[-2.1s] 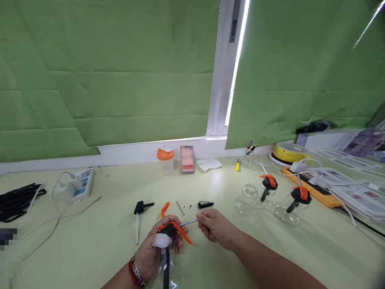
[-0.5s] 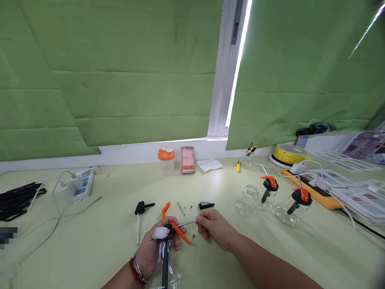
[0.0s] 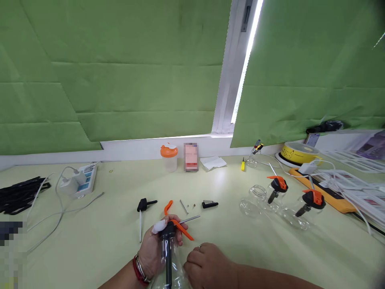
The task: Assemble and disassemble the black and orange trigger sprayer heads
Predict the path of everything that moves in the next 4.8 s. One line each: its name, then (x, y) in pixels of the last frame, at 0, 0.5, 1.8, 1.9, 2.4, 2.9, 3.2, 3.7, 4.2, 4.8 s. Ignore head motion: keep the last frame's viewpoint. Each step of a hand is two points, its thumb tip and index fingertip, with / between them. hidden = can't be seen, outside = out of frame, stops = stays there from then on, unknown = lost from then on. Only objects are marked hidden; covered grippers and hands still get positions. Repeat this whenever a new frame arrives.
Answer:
black sprayer head with metal spout: (169, 229) (147, 217) (153, 219) (153, 219) (150, 220) (166, 229) (174, 238) (171, 236) (175, 242) (176, 242)
clear plastic bottle: (170, 269) (150, 264) (154, 260) (154, 261) (162, 253) (192, 251) (199, 258) (199, 246) (203, 249) (209, 242)
orange trigger lever: (183, 230) (162, 214) (168, 217) (168, 217) (165, 213) (176, 212) (182, 215) (177, 211) (183, 215) (179, 214)
left hand: (170, 221)/(177, 221) (147, 210)/(154, 206) (154, 211)/(161, 209) (154, 211)/(162, 209) (152, 211)/(157, 207) (169, 216)/(173, 219) (176, 218)/(176, 234) (175, 218)/(177, 234) (182, 222)/(182, 238) (180, 221)/(179, 236)
right hand: (192, 275)/(191, 274) (181, 284)/(170, 271) (202, 215)/(201, 223) (201, 216)/(201, 222) (194, 213)/(195, 221) (202, 224)/(195, 232) (202, 283)/(197, 242) (209, 276)/(199, 235) (219, 273)/(201, 271) (231, 257)/(211, 225)

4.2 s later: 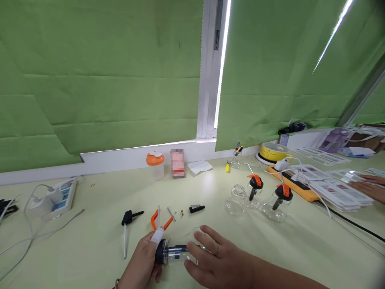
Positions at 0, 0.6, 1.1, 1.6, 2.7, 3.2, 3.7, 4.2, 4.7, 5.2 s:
black sprayer head with metal spout: (160, 251) (161, 251) (154, 242) (158, 244) (170, 233) (171, 228) stops
clear plastic bottle: (188, 254) (195, 246) (241, 218) (228, 201) stops
black plastic pump tube: hidden hidden (179, 227) (181, 229) (187, 230) (185, 224) stops
orange trigger lever: (168, 222) (164, 222) (154, 218) (158, 218) (177, 257) (179, 251) stops
left hand: (167, 230)/(167, 246) (165, 229)/(165, 244) (157, 224)/(158, 239) (161, 225)/(160, 237) (175, 238)/(176, 235) (175, 231)/(175, 234) (175, 232)/(176, 234) (175, 231)/(175, 237) stops
right hand: (203, 275)/(184, 276) (216, 258)/(197, 229) (240, 230)/(245, 210) (227, 215)/(235, 196) (191, 229)/(186, 222) (187, 227)/(183, 224) stops

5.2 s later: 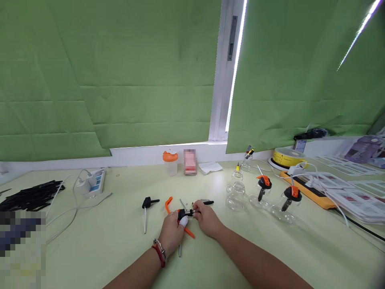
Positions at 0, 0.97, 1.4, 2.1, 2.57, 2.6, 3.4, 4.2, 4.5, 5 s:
black plastic pump tube: (196, 212) (196, 212) (195, 212) (196, 211) (196, 211) (196, 211) (201, 208) (207, 207) stops
right hand: (196, 214)/(193, 211) (196, 214)/(194, 211) (196, 214)/(192, 209) (196, 213)/(194, 210) (196, 213)/(194, 210) (196, 213)/(194, 210) (200, 210)/(199, 210) (206, 203)/(209, 211) (209, 201)/(213, 209) (212, 200)/(215, 206)

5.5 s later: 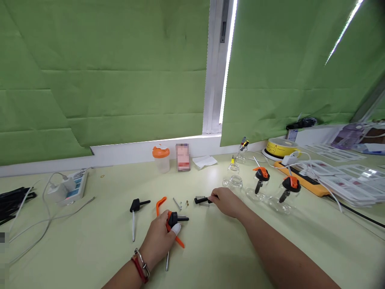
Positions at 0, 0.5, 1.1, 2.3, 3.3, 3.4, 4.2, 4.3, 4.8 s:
black sprayer head with metal spout: (173, 219) (173, 219) (173, 218) (179, 224) (190, 263) (188, 257) (195, 204) (192, 207) (182, 226)
orange trigger lever: (179, 241) (179, 241) (178, 241) (175, 247) (178, 262) (176, 258) (151, 206) (153, 207) (153, 212)
silver metal pin: hidden hidden hidden (186, 226) (171, 212) (169, 213) (166, 220) stops
left hand: (179, 223)/(175, 226) (179, 223)/(176, 224) (179, 224)/(176, 225) (183, 235)/(184, 227) (182, 277)/(186, 269) (179, 268)/(183, 262) (148, 209)/(150, 212) (149, 212)/(150, 210) (178, 235)/(183, 208)
right hand: (210, 197)/(213, 204) (201, 213)/(202, 210) (198, 204)/(194, 192) (190, 229)/(193, 232) (180, 223)/(176, 222) (181, 221)/(176, 220) (196, 200)/(195, 202) (192, 204)/(192, 206) (180, 230)/(179, 222)

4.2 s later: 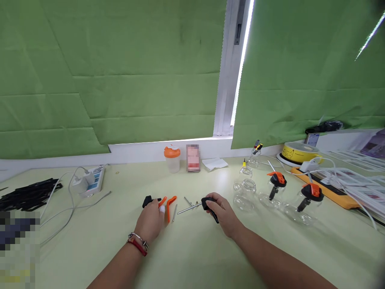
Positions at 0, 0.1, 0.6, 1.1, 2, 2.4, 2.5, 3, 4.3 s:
black sprayer head with metal spout: (208, 204) (204, 206) (195, 224) (128, 195) (137, 201) stops
black sprayer head with orange trigger: (278, 180) (278, 180) (278, 180) (278, 180) (277, 179) (291, 177) (259, 188) (191, 226) (182, 218)
clear plastic bottle: (271, 197) (271, 197) (271, 197) (271, 197) (272, 198) (278, 201) (251, 218) (188, 277) (179, 259)
left hand: (160, 206)/(161, 209) (161, 209)/(162, 207) (189, 233)/(194, 208) (134, 196)/(126, 200) (140, 199)/(133, 195) (153, 198)/(148, 189) (171, 211)/(167, 195) (204, 241)/(202, 214) (187, 211)/(187, 214)
right hand: (207, 201)/(206, 202) (204, 204)/(203, 206) (192, 228)/(190, 220) (213, 197)/(211, 189) (267, 183)/(285, 174) (268, 182)/(293, 165) (243, 198)/(259, 174) (211, 216)/(205, 203) (205, 208)/(209, 213)

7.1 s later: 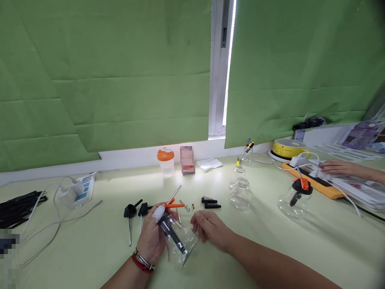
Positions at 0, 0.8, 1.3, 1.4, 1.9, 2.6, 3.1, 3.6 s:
black sprayer head with orange trigger: (162, 214) (166, 220) (165, 220) (166, 221) (167, 222) (163, 218) (166, 221) (167, 220)
clear plastic bottle: (180, 242) (191, 229) (189, 222) (190, 223) (192, 228) (199, 218) (254, 217) (247, 197)
left hand: (165, 206)/(167, 205) (169, 203)/(169, 217) (167, 205)/(168, 216) (168, 205)/(169, 216) (170, 207)/(170, 218) (164, 203)/(165, 214) (167, 206)/(168, 216) (168, 207)/(170, 218)
right hand: (195, 213)/(193, 227) (198, 248)/(190, 214) (197, 229)/(194, 200) (197, 223)/(193, 203) (196, 234)/(190, 210) (210, 226)/(197, 205) (253, 224)/(252, 210) (245, 202)/(256, 189)

